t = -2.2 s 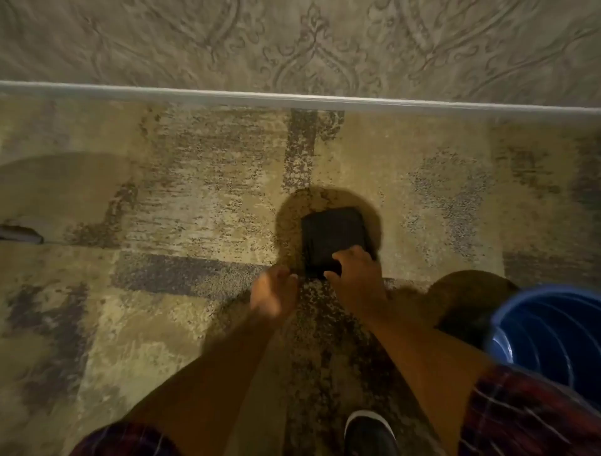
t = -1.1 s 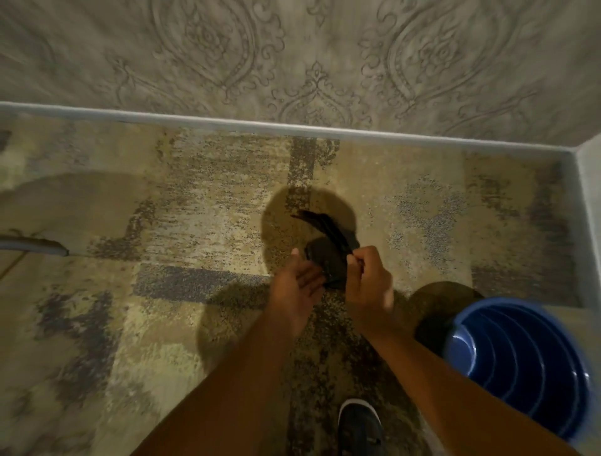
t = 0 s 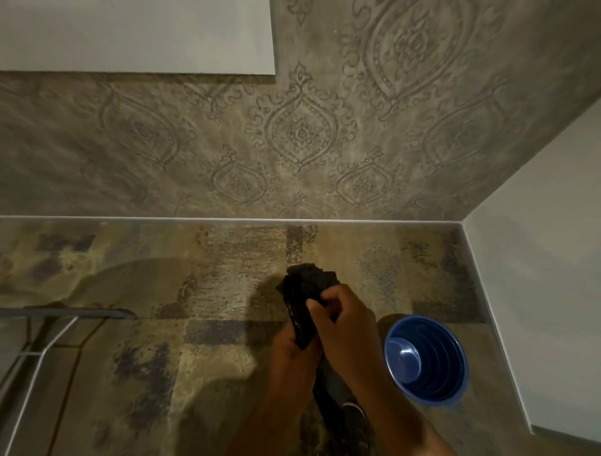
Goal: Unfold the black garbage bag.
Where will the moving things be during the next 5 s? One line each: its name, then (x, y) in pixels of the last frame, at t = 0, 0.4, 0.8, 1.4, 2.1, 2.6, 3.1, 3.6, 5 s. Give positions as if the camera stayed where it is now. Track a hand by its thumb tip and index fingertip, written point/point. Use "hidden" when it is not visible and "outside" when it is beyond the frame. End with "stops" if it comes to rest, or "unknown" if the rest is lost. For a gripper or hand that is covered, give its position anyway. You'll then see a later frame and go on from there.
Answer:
black garbage bag: (312, 315) (316, 335) (335, 351) (370, 326) (385, 342) (387, 343) (369, 339) (368, 334) (396, 383)
left hand: (319, 333)/(326, 315) (302, 319)/(317, 317) (299, 316)/(310, 305) (339, 323)/(333, 311) (370, 341)/(379, 333) (374, 330)/(389, 335) (325, 312)/(331, 307) (351, 306)/(363, 300) (397, 329)/(393, 319)
right hand: (309, 300)/(318, 300) (339, 322)/(338, 326) (410, 366)/(414, 365) (402, 309)/(401, 319) (398, 386)/(395, 345) (401, 333)/(404, 327) (404, 402)/(423, 407) (397, 351)/(419, 295) (400, 323)/(397, 325)

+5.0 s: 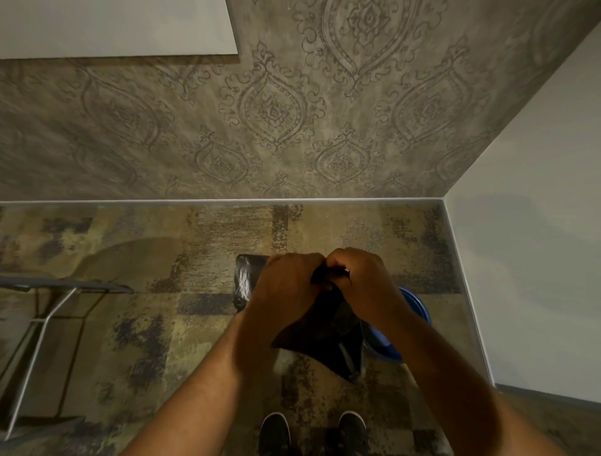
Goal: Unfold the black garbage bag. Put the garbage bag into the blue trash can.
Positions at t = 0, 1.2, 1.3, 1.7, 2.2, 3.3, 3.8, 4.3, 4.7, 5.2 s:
black garbage bag: (319, 320) (322, 343) (322, 344) (321, 339) (325, 329) (308, 319) (309, 249) (305, 306) (306, 315) (349, 331)
left hand: (324, 276)/(324, 269) (310, 309)/(284, 257) (331, 309)/(304, 252) (299, 276)/(311, 271) (314, 313)/(291, 255) (241, 273)/(252, 279) (214, 241)/(212, 226) (236, 276)/(242, 289) (243, 289)/(254, 290) (290, 279)/(301, 285)
right hand: (327, 272)/(324, 273) (348, 275)/(340, 273) (335, 277)/(327, 273) (332, 290)/(352, 259) (346, 280)/(340, 280) (354, 301)/(350, 307) (400, 250)/(387, 254) (376, 282)/(367, 294) (376, 292)/(371, 319) (441, 319)/(426, 333)

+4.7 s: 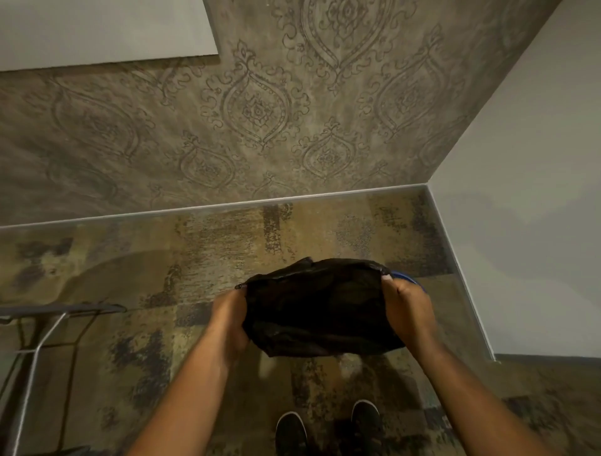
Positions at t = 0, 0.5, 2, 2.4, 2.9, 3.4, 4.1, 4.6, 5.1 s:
black garbage bag: (319, 308) (363, 319) (420, 299) (417, 303) (408, 309) (401, 293) (394, 290) (397, 299) (397, 302)
left hand: (252, 290)/(263, 290) (299, 274)/(310, 280) (362, 262)/(371, 271) (361, 274)/(360, 284) (357, 275)/(361, 287) (362, 266)/(366, 271) (354, 262)/(370, 271) (359, 281)/(359, 297) (352, 308)/(353, 307)
right hand: (385, 278)/(384, 305) (449, 296)/(436, 311) (480, 290)/(469, 298) (467, 299)/(465, 312) (450, 298)/(448, 313) (439, 287)/(430, 296) (435, 286)/(425, 288) (442, 302)/(426, 308) (438, 324)/(432, 322)

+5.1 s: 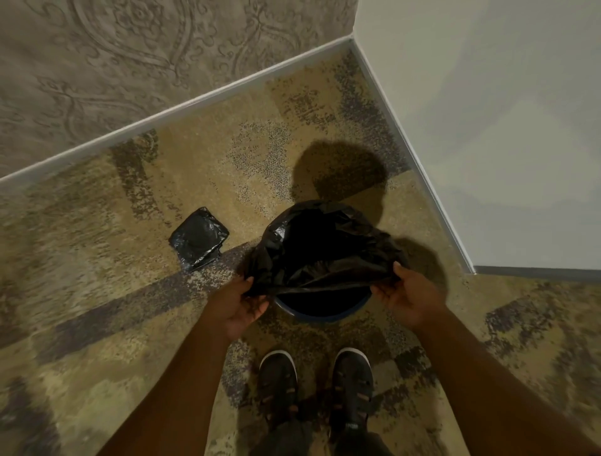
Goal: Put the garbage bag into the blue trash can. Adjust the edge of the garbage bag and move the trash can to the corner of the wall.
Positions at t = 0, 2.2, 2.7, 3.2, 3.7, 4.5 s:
left hand: (254, 284)/(257, 280) (259, 262)/(263, 262) (274, 282)/(269, 278) (297, 277)/(287, 246) (303, 294)/(300, 240) (305, 291)/(305, 247)
right hand: (390, 266)/(382, 264) (380, 244)/(367, 253) (375, 267)/(383, 268) (342, 270)/(347, 247) (329, 295)/(322, 250) (321, 283)/(312, 248)

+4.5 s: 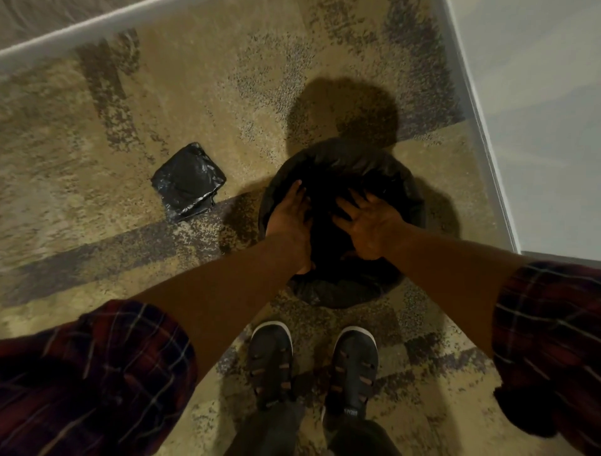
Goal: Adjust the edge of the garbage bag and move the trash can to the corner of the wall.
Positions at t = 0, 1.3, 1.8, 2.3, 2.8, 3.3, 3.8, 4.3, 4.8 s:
black garbage bag: (338, 223) (339, 223) (339, 221) (342, 224) (337, 223) (330, 120) outside outside outside
blue trash can: (338, 226) (338, 226) (338, 226) (340, 227) (337, 226) (331, 134) outside outside outside
left hand: (316, 261)/(322, 205) (334, 276)/(322, 241) (316, 265)/(307, 215) (253, 217)/(245, 208) (260, 224)/(262, 222) (231, 125)/(236, 128) outside outside outside
right hand: (337, 253)/(329, 207) (353, 217)/(329, 191) (353, 279)/(350, 260) (443, 227)/(434, 232) (428, 233)/(415, 259) (445, 126)/(426, 158) outside/(464, 9) outside outside

